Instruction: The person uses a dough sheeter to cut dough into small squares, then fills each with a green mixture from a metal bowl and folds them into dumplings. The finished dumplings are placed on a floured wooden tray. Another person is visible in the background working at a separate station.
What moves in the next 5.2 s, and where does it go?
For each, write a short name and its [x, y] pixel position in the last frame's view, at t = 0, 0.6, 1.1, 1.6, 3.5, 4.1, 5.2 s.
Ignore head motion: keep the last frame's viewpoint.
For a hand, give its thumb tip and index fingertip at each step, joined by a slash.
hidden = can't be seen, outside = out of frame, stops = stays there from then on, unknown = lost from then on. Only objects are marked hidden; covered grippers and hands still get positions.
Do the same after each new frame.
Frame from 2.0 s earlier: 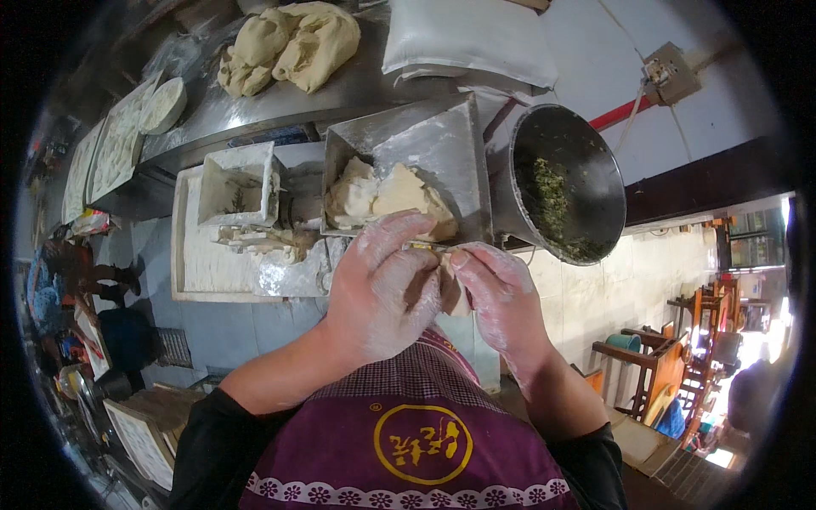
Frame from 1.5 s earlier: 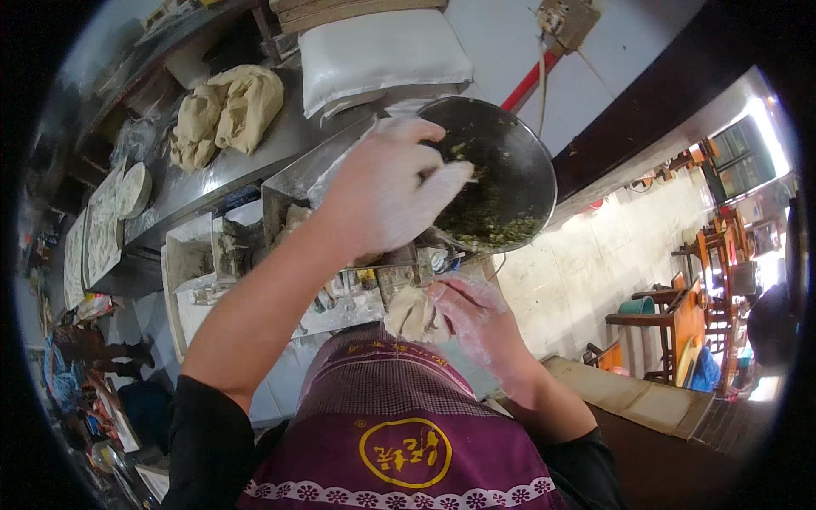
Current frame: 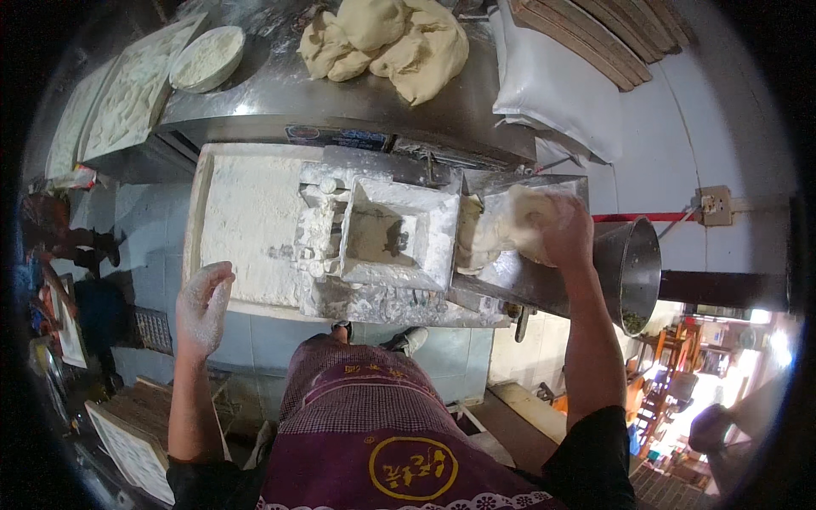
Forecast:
small lump of dough: [535, 224] [546, 275] stops
metal bowl of flour: [208, 59] [208, 59] [208, 59] [208, 59] [390, 46] [475, 100] [431, 110]
left hand: [227, 284]/[229, 271] [264, 347]/[260, 331] [274, 406]/[267, 394] [277, 315]/[277, 301] [275, 112]/[286, 101] [349, 79]/[389, 92] [318, 89]/[363, 79]
right hand: [538, 217]/[548, 193] [479, 243]/[480, 219] [481, 245]/[482, 220] [520, 310]/[528, 296] [360, 78]/[343, 92] [560, 163]/[552, 160] [535, 179]/[558, 118]

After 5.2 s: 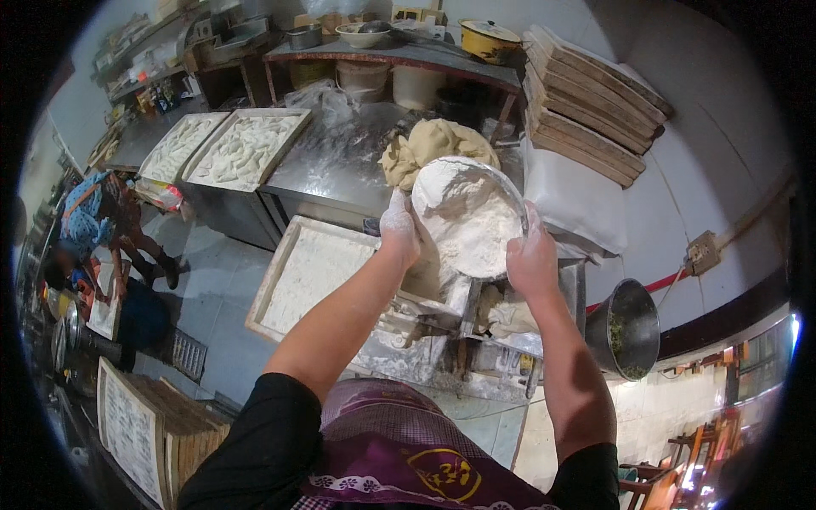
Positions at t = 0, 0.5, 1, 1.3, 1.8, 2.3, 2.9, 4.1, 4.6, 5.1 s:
metal bowl of flour: [469, 217] [468, 221] [470, 220] [469, 220] [468, 220] [462, 216] [465, 220] [519, 221] [457, 184] [325, 158]
left hand: [396, 187]/[422, 185] [399, 188]/[420, 185] [406, 192]/[423, 195] [402, 185]/[418, 188] [401, 192]/[418, 192] [393, 196]/[408, 193] [400, 198]/[419, 195] [460, 252]/[453, 247] [442, 213]/[438, 225] [332, 188]/[336, 188]
right hand: [516, 240]/[528, 202] [517, 243]/[531, 205] [518, 244]/[532, 209] [514, 245]/[530, 208] [516, 247]/[532, 208] [512, 245]/[526, 204] [515, 244]/[530, 206] [528, 263]/[531, 260] [497, 234]/[496, 230] [467, 213]/[474, 212]

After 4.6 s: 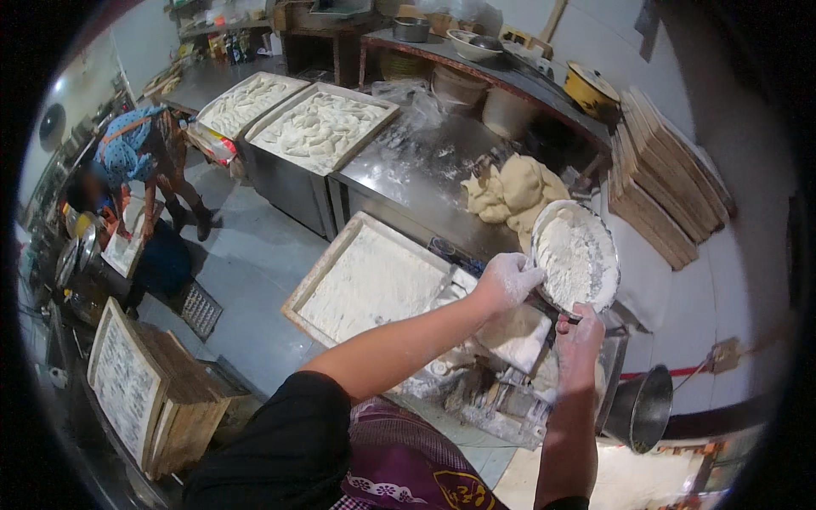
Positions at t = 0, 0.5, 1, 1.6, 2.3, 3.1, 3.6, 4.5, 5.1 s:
metal bowl of flour: [575, 259] [434, 180] [406, 159] [412, 162] stops
left hand: [542, 273]/[533, 283] [421, 203]/[423, 203] [398, 186]/[400, 186] [498, 308]/[506, 304] outside unknown
right hand: [578, 303]/[576, 299] [563, 280]/[564, 277] [580, 369]/[579, 365] [571, 399]/[570, 392] outside unknown

